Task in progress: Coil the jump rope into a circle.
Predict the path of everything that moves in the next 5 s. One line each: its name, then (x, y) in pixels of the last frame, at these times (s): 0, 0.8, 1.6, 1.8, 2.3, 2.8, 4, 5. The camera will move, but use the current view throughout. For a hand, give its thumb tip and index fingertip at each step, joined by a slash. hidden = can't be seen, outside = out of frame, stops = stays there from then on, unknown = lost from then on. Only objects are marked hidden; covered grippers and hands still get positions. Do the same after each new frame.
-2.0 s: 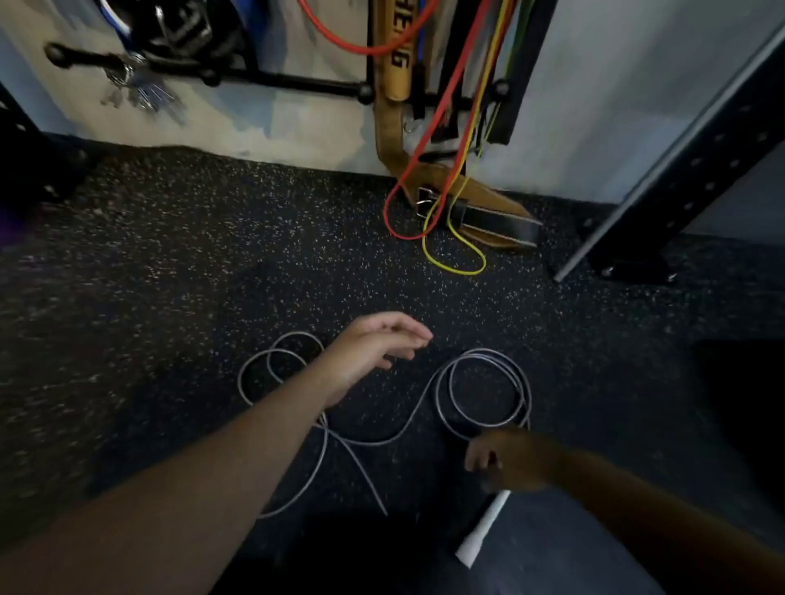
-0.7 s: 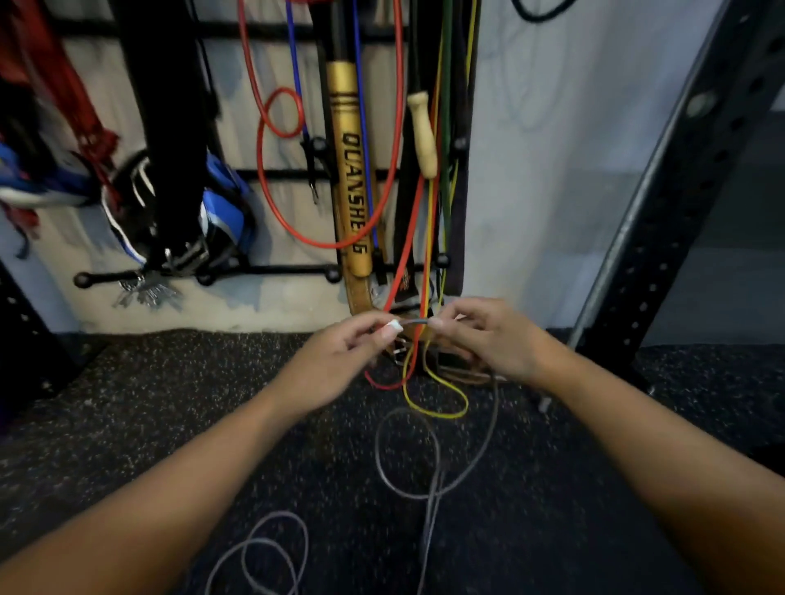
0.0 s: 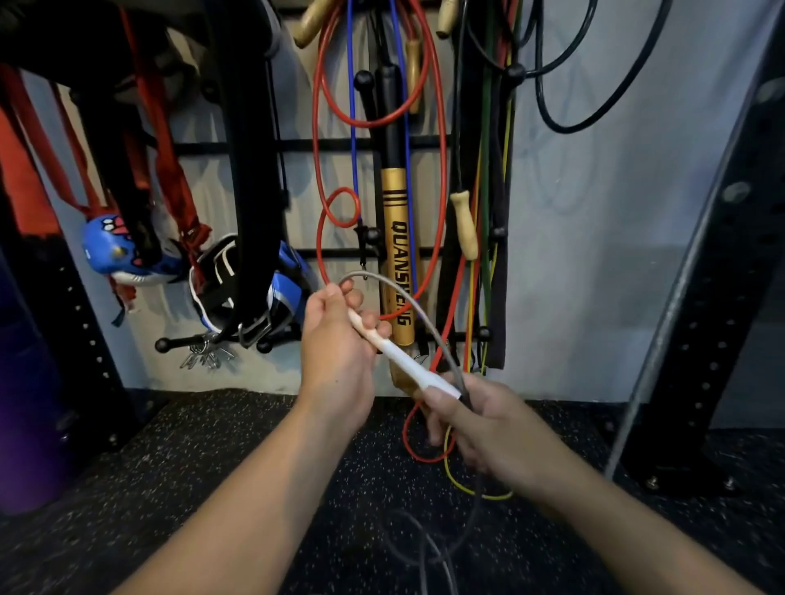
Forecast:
grey jump rope with white handle: (399, 350) (433, 335) (393, 264) (383, 261) (383, 249) (391, 347) (418, 239) (419, 294)
left hand: (336, 285)/(355, 286) (463, 322)/(455, 348) (349, 213)/(377, 225) (339, 219)/(362, 227) (335, 229)/(341, 219) (486, 214)/(440, 275) (373, 220)/(383, 225) (486, 276)/(467, 297)
right hand: (428, 387)/(418, 394) (484, 335)/(480, 329) (446, 301)/(427, 329) (439, 281)/(428, 306) (443, 266)/(437, 301) (431, 260)/(422, 274) (460, 244)/(453, 256) (464, 292)/(453, 241)

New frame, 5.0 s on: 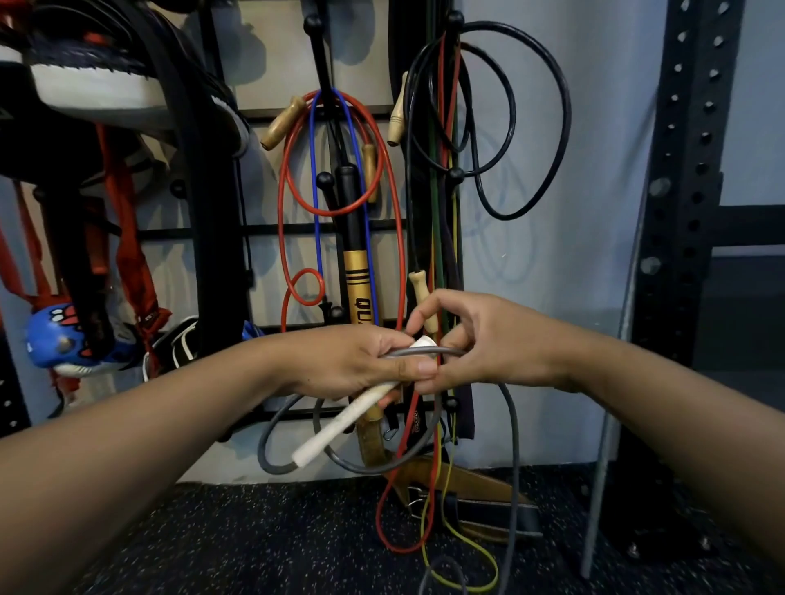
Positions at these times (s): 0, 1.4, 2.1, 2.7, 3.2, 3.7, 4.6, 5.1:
grey jump rope with white handle: (374, 399) (406, 296) (391, 405) (403, 291) (379, 279) (394, 283) (432, 335) (410, 336)
left hand: (439, 369)/(423, 388) (371, 288)/(369, 287) (461, 285)/(418, 343) (370, 206)/(367, 254) (302, 249)/(342, 273) (387, 306)/(371, 302) (410, 314)/(410, 299) (402, 319)/(388, 327)
right hand: (420, 385)/(408, 335) (450, 277)/(431, 307) (400, 320)/(404, 344) (459, 307)/(439, 338) (421, 301)/(412, 320) (409, 264)/(425, 292) (431, 311)/(431, 312) (485, 296)/(496, 321)

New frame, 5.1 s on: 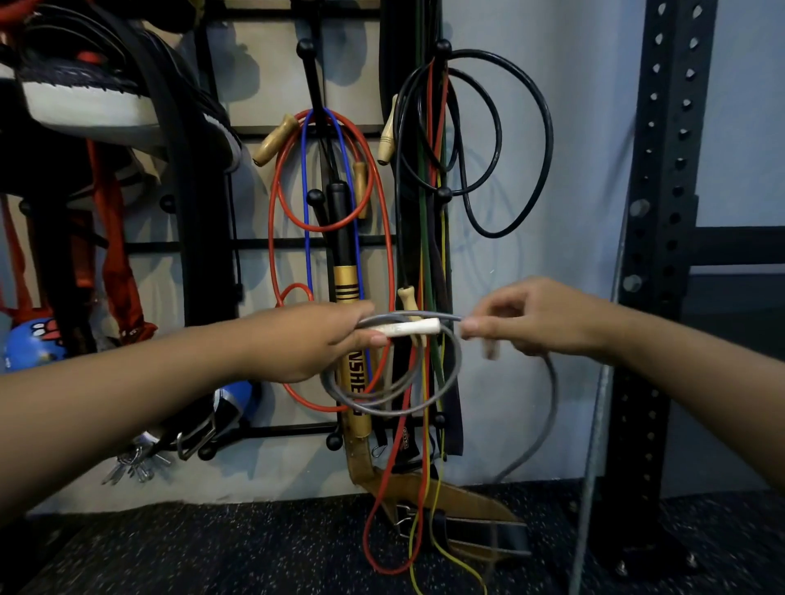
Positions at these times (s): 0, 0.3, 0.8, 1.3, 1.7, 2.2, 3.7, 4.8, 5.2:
grey jump rope with white handle: (395, 356) (407, 299) (403, 242) (401, 284) (407, 351) (410, 357) (406, 269) (396, 261) (394, 219)
left hand: (386, 339)/(373, 346) (385, 277)/(392, 303) (375, 250)/(393, 263) (389, 290)/(374, 283) (446, 345)/(454, 288) (459, 318)/(436, 340) (389, 257)/(388, 261) (372, 193)/(394, 221) (340, 200)/(375, 228)
right hand: (467, 317)/(479, 341) (496, 280)/(472, 330) (408, 287)/(393, 321) (429, 291)/(430, 299) (434, 322)/(437, 309) (444, 299)/(453, 303) (440, 245)/(444, 285) (481, 285)/(503, 324) (428, 289)/(417, 296)

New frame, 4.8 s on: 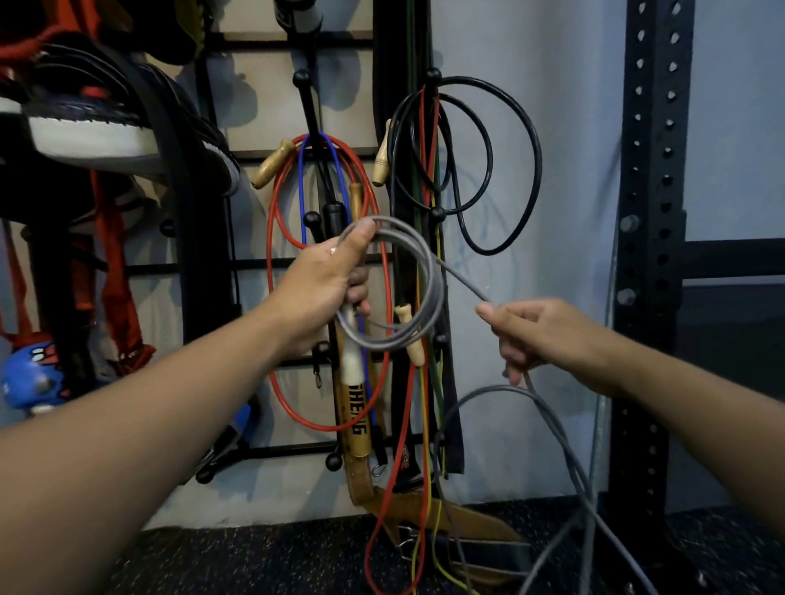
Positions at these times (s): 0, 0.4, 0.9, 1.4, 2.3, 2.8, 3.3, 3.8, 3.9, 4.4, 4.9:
grey jump rope with white handle: (390, 285) (387, 244) (407, 262) (406, 367) (333, 310) (406, 254) (405, 213) (397, 296) (405, 309) (383, 416) (360, 409)
left hand: (366, 220)/(388, 245) (335, 226)/(370, 251) (394, 269)/(420, 289) (425, 307)/(497, 230) (329, 299)/(322, 306) (398, 242)/(389, 279) (397, 224)/(416, 236) (395, 303)/(322, 261) (403, 314)/(309, 206) (423, 417)/(420, 373) (400, 415)/(383, 395)
right hand: (474, 306)/(496, 344) (422, 312)/(412, 317) (425, 269)/(418, 284) (430, 315)/(437, 315) (532, 331)/(541, 337) (421, 265)/(418, 292) (405, 257)/(370, 280) (421, 305)/(423, 337) (425, 315)/(438, 340) (402, 376)/(419, 366) (430, 394)/(427, 359)

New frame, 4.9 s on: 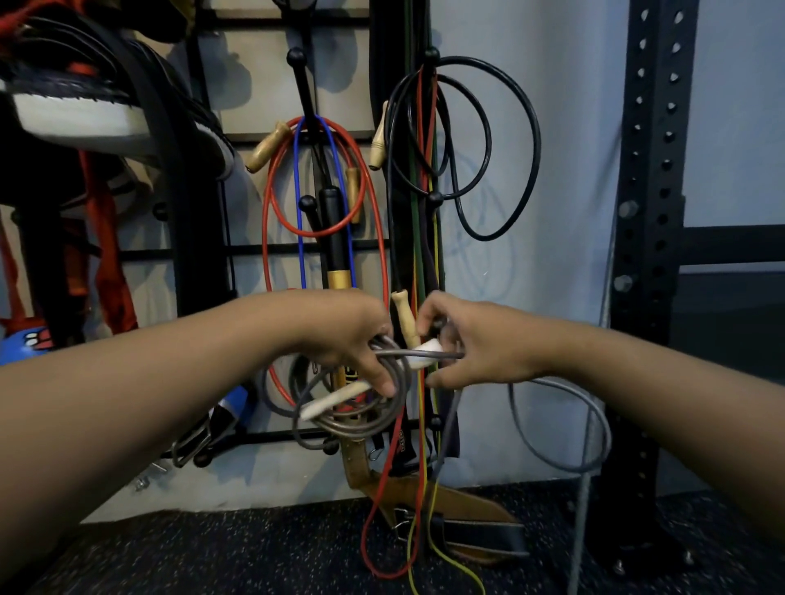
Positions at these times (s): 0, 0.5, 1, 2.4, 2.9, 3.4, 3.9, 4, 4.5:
grey jump rope with white handle: (356, 390) (402, 328) (397, 254) (367, 328) (356, 326) (363, 274) (370, 263) (369, 264) (372, 277)
left hand: (395, 396)/(379, 377) (416, 280)/(417, 285) (359, 216)/(378, 247) (441, 282)/(403, 296) (403, 283)/(383, 306) (352, 213)/(345, 258) (320, 221)/(349, 264) (314, 227)/(352, 275) (371, 270)/(375, 298)
right hand: (426, 376)/(422, 342) (456, 344)/(464, 348) (431, 342)/(406, 305) (394, 301)/(394, 307) (448, 306)/(425, 298) (451, 273)/(435, 289) (410, 280)/(403, 307) (400, 279)/(395, 314) (402, 305)/(413, 324)

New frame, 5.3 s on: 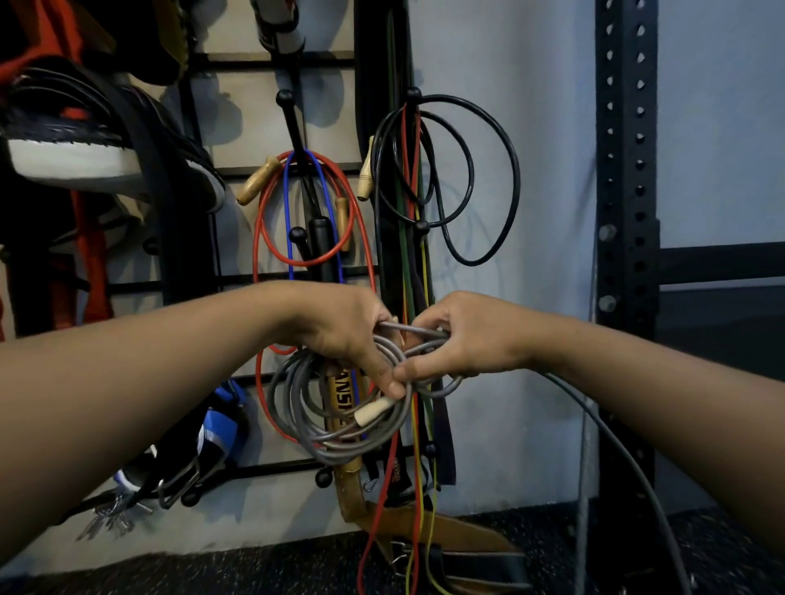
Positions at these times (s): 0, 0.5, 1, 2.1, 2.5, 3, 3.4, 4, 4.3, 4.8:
grey jump rope with white handle: (350, 399) (376, 366) (396, 322) (392, 384) (385, 300) (383, 278) (381, 293) (356, 392) (380, 375) (396, 329)
left hand: (400, 397)/(395, 372) (395, 328)/(385, 326) (381, 282)/(373, 286) (408, 361)/(398, 365) (376, 285)/(383, 294) (375, 278)/(383, 295) (389, 306)/(360, 287) (402, 390)/(406, 369) (419, 350)/(419, 347) (378, 287)/(382, 299)
right hand: (391, 374)/(415, 357) (452, 277)/(439, 315) (415, 295)/(413, 326) (403, 349)/(409, 353) (466, 288)/(444, 334) (402, 317)/(401, 345) (413, 330)/(424, 344) (407, 384)/(440, 381) (450, 262)/(461, 306) (415, 291)/(399, 311)

